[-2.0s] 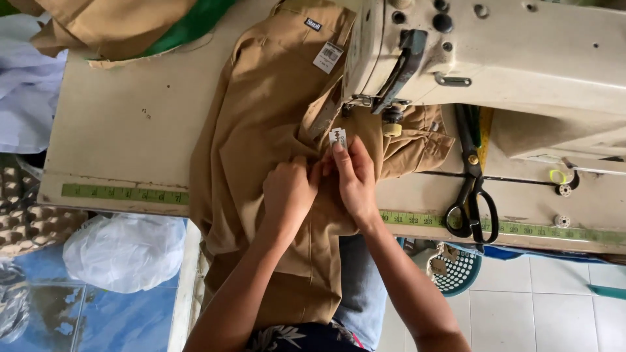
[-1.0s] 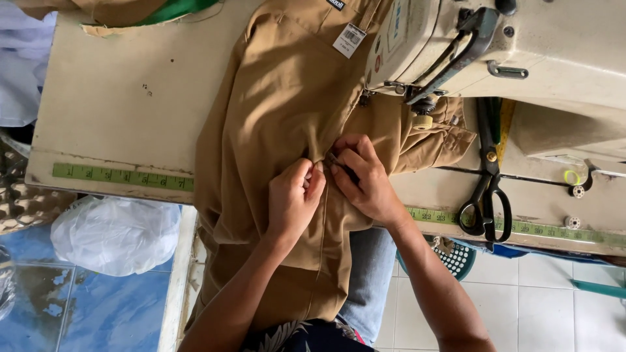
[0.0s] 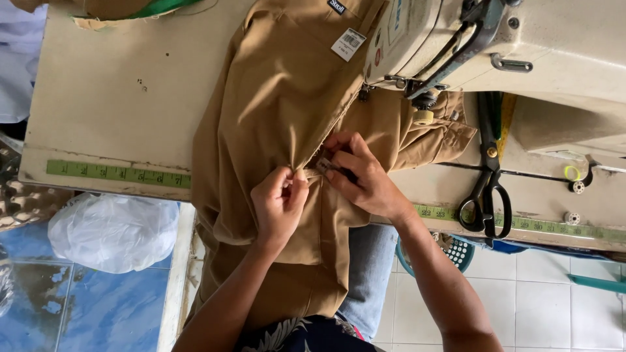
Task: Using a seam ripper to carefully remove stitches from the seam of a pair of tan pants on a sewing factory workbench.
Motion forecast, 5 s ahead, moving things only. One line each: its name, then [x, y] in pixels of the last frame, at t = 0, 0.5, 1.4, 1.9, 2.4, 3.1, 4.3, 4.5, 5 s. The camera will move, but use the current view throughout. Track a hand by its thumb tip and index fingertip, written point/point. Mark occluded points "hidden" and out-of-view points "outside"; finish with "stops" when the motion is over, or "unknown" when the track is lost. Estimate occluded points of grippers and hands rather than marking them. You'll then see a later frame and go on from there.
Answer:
tan pants: [293, 146] [296, 146] [294, 160] [287, 162] [287, 164] [289, 167] [293, 173] [294, 170] [283, 171]
razor blade: [324, 164] [324, 169] [327, 182] [314, 186] [313, 186] [309, 192] [347, 208] [352, 208] [326, 201]
left hand: [298, 173]/[299, 186] [295, 177]/[298, 191] [304, 196]/[305, 209] [294, 201]/[290, 220] [296, 206]/[286, 226] [296, 210]/[296, 225] [295, 218]/[287, 212] [330, 200]/[299, 207] [300, 208]/[293, 211]
right hand: [326, 172]/[334, 174] [327, 180]/[333, 182] [328, 188]/[334, 189] [319, 192]/[325, 191] [319, 192]/[325, 191] [315, 197]/[319, 196] [346, 214]/[346, 223] [353, 213]/[347, 219] [324, 203]/[328, 209]

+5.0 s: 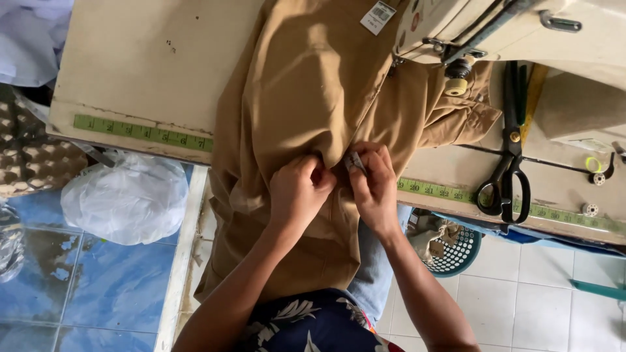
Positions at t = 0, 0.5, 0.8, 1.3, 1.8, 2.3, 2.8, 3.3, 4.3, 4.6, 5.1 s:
razor blade: [355, 162] [341, 165] [338, 164] [335, 166] [332, 168] [327, 169] [376, 154] [330, 182] [320, 187] [317, 189] hidden
left hand: [325, 172]/[318, 175] [320, 176]/[315, 189] [319, 177]/[313, 189] [317, 182]/[311, 191] [314, 189]/[307, 194] [306, 190]/[300, 197] [331, 192]/[345, 182] [308, 186]/[305, 199] [296, 201]/[297, 209] [298, 200]/[300, 209] [315, 190]/[317, 169]
right hand: [353, 164]/[357, 171] [338, 169]/[345, 167] [335, 166]/[341, 164] [335, 168]/[343, 166] [332, 174]/[340, 171] [326, 179]/[334, 173] [377, 162]/[367, 162] [329, 187]/[333, 184] [323, 192]/[325, 187] [323, 196]/[324, 191] [351, 157]/[358, 156]

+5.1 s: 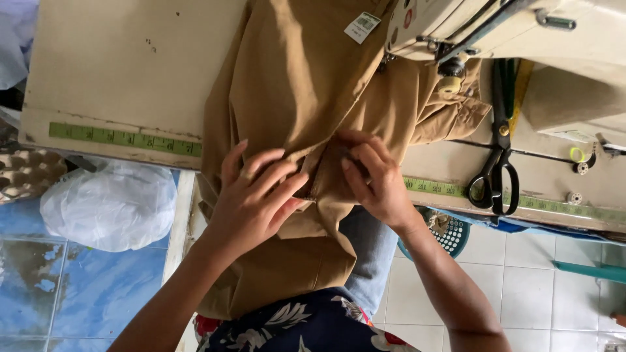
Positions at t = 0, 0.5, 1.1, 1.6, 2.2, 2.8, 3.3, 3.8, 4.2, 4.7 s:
tan pants: [303, 135] [323, 123] [313, 129] [303, 188] [311, 156] [320, 117] [319, 109] [314, 110] [313, 112] [309, 117]
razor blade: hidden hidden [377, 218] [344, 312] [363, 221] [381, 141] [338, 147] [327, 149] [324, 150] [317, 153]
left hand: [306, 198]/[306, 176] [338, 89]/[349, 68] [268, 158]/[275, 139] [256, 218]/[252, 220] [259, 217]/[265, 209] [337, 150]/[315, 157] [316, 158]/[309, 167] [314, 159]/[306, 164] [308, 163]/[301, 171] [298, 170]/[296, 176]
right hand: [341, 162]/[348, 161] [375, 111]/[380, 109] [374, 230]/[369, 214] [344, 323]/[351, 328] [386, 239]/[388, 247] [379, 145]/[370, 151] [338, 151]/[345, 156] [327, 153]/[330, 155] [325, 154]/[328, 153] [321, 157]/[324, 155]

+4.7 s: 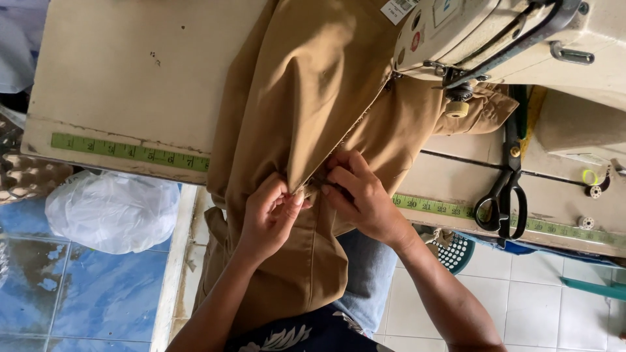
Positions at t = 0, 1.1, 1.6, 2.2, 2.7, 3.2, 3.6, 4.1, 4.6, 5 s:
tan pants: [312, 146] [306, 160] [303, 167] [300, 169] [297, 173] [294, 175] [291, 176] [290, 175] [298, 185] [301, 182]
razor blade: [319, 181] [364, 187] [353, 196] [310, 201] [305, 208] [297, 211] [294, 215] [298, 215] [317, 216] [300, 228]
left hand: [299, 197]/[297, 202] [335, 207]/[308, 208] [314, 186]/[298, 213] [288, 217]/[282, 231] [281, 228]/[272, 241] [269, 237]/[257, 252] [258, 240]/[245, 259] [246, 237]/[234, 255] [277, 226]/[275, 236] [269, 231]/[270, 242]
right hand: [323, 186]/[326, 183] [364, 195]/[354, 194] [353, 202]/[346, 209] [309, 208]/[315, 205] [308, 213]/[315, 210] [299, 219]/[304, 213] [296, 223]/[303, 218] [299, 223]/[306, 219] [317, 223]/[314, 221] [301, 229]/[308, 228]

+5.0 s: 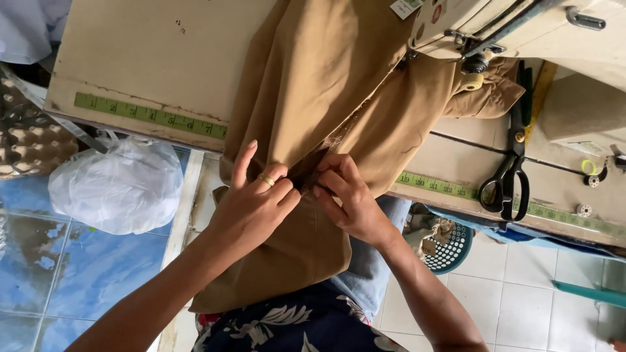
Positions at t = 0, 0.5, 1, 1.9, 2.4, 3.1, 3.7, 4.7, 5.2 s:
tan pants: [318, 136] [316, 136] [315, 137] [314, 142] [313, 144] [307, 147] [315, 144] [314, 138] [314, 136]
razor blade: [313, 186] [308, 186] [304, 188] [304, 193] [293, 206] [288, 208] [319, 216] [299, 202] [300, 203]
left hand: [282, 189]/[283, 199] [275, 192]/[277, 207] [272, 200]/[268, 214] [279, 202]/[276, 213] [274, 207]/[270, 220] [267, 220]/[261, 230] [295, 213]/[287, 205] [283, 213]/[277, 219] [283, 215]/[273, 225]
right hand: [314, 187]/[320, 186] [311, 189]/[319, 187] [306, 193]/[314, 192] [305, 198]/[312, 199] [295, 207]/[303, 205] [290, 215]/[297, 213] [319, 224]/[315, 224] [301, 207]/[307, 211] [300, 207]/[306, 213]

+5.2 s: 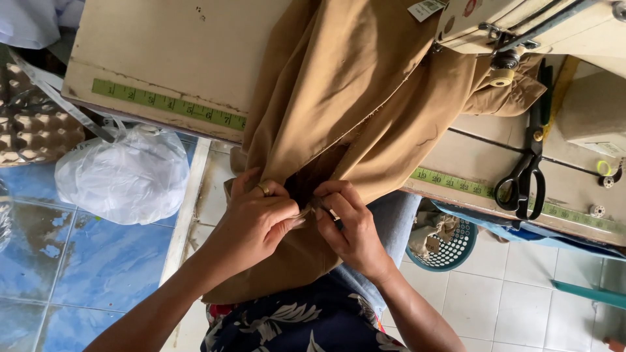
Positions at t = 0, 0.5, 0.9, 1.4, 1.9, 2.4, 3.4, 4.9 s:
tan pants: [334, 137] [335, 136] [334, 138] [335, 135] [334, 135] [330, 139] [328, 147] [325, 151]
razor blade: [317, 204] [315, 207] [313, 208] [313, 211] [310, 212] [307, 215] [304, 226] [298, 226]
left hand: [299, 216]/[289, 226] [297, 228]/[284, 236] [296, 232]/[280, 239] [294, 239]/[274, 245] [291, 243]/[273, 246] [282, 237]/[267, 230] [281, 247]/[261, 258] [269, 237]/[255, 256]
right hand: [317, 209]/[323, 215] [318, 212]/[325, 216] [314, 215]/[320, 218] [315, 217]/[316, 217] [314, 219]/[314, 221] [308, 223]/[315, 231] [305, 231]/[311, 234] [298, 233]/[305, 239]

